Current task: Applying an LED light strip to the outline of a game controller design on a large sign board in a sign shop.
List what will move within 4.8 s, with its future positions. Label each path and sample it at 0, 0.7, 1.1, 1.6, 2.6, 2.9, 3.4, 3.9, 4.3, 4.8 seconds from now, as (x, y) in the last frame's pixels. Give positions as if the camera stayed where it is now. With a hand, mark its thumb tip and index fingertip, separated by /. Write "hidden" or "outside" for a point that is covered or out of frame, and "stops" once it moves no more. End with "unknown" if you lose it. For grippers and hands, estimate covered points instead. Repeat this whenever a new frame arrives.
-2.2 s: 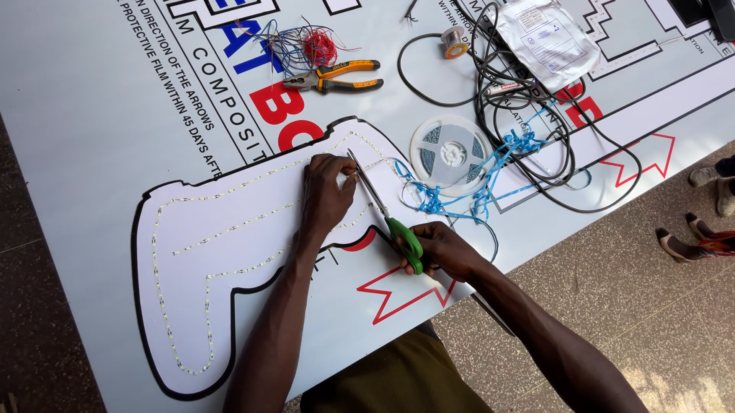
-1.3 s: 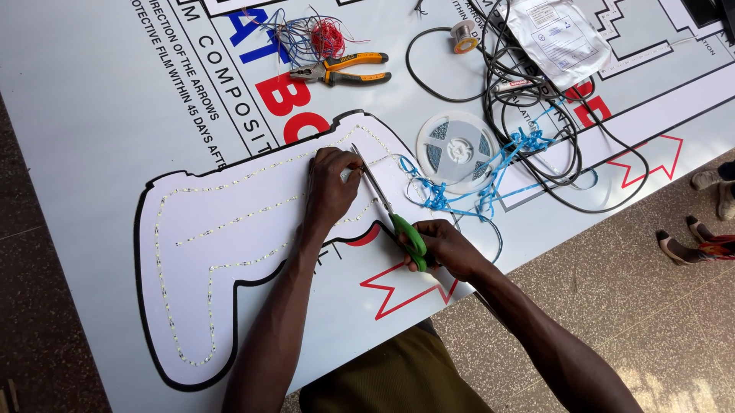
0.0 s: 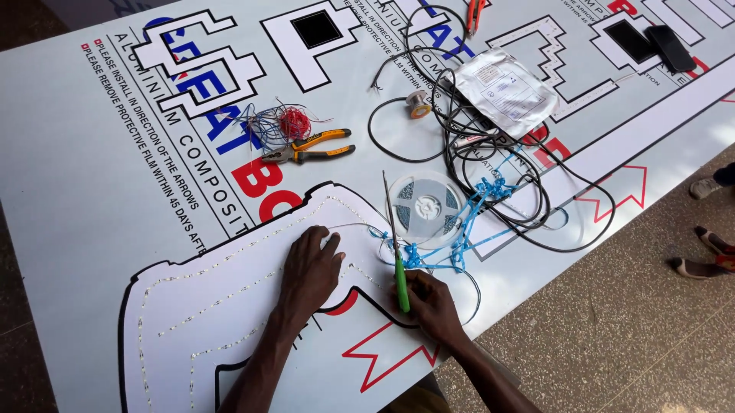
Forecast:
green-handled scissors: (397, 258) (398, 256) (401, 255) (508, 241) (542, 170) (560, 103) (611, 39) (588, 30) stops
white LED strip: (348, 226) (354, 223) (343, 227) (393, 237) (497, 196) (541, 135) (573, 106) (659, 96) (631, 92) (595, 68)
clear plastic LED strip reel: (426, 209) (426, 209) (426, 209) (426, 209) (507, 183) (554, 112) (579, 93) stops
tangled blue backing tape: (469, 218) (469, 218) (469, 218) (469, 218) (523, 199) (563, 144) (586, 85) (623, 61) (622, 78) outside
left hand: (339, 255)/(337, 239) (329, 229)/(331, 230) (321, 224)/(323, 219) (387, 229)/(386, 225) (491, 188)/(482, 184) (535, 123)/(538, 129) (572, 97)/(576, 105) (667, 91)/(651, 91) (652, 76)/(639, 77) (531, 91)/(530, 103)
right hand: (400, 286)/(394, 279) (403, 286)/(394, 278) (405, 288)/(395, 282) (511, 265)/(509, 243) (575, 187)/(552, 178) (584, 121)/(572, 111) (631, 53)/(628, 46) (654, 58)/(624, 62) (652, 117)/(644, 123) outside

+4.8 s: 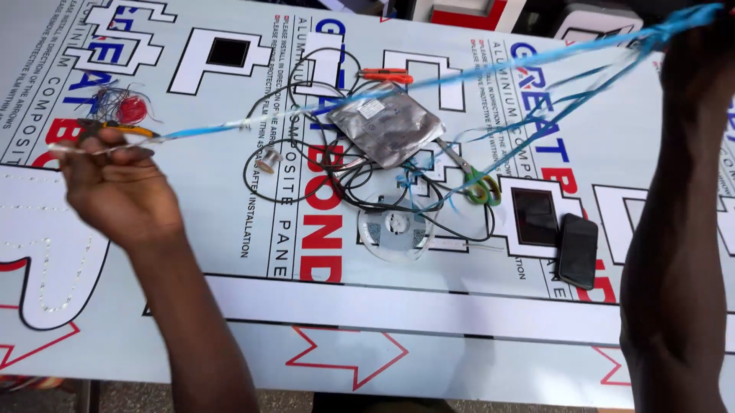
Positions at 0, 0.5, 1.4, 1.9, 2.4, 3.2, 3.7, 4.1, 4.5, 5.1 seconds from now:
white LED strip: (103, 149) (342, 249) (337, 343) (225, 323) (162, 307) (157, 301) (158, 299) (158, 297) (153, 298) (149, 300)
tangled blue backing tape: (597, 57) (448, 218) stops
left hand: (81, 144)/(79, 155) (333, 256)/(341, 247) (330, 349)/(339, 342) (210, 322)/(213, 318) (132, 310)/(125, 300) (134, 299)/(136, 299) stops
right hand: (692, 21)/(686, 19) (484, 230)/(484, 214) (348, 347)/(344, 348) (238, 324)/(232, 323) (188, 306)/(189, 309) (178, 300)/(175, 304) (179, 298)/(178, 304) (181, 299)/(182, 304) (171, 299)/(170, 304) (164, 299)/(165, 304)

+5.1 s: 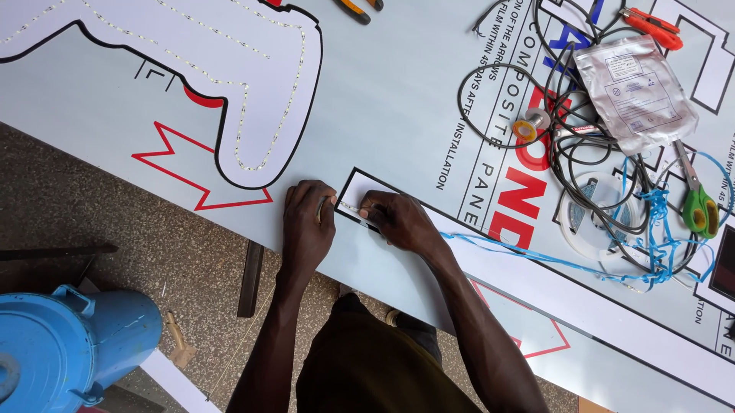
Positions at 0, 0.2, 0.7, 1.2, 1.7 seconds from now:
left hand: (330, 197)/(334, 198) (330, 198)/(334, 199) (331, 198)/(335, 198) (333, 199)/(335, 198) (345, 200)/(337, 197)

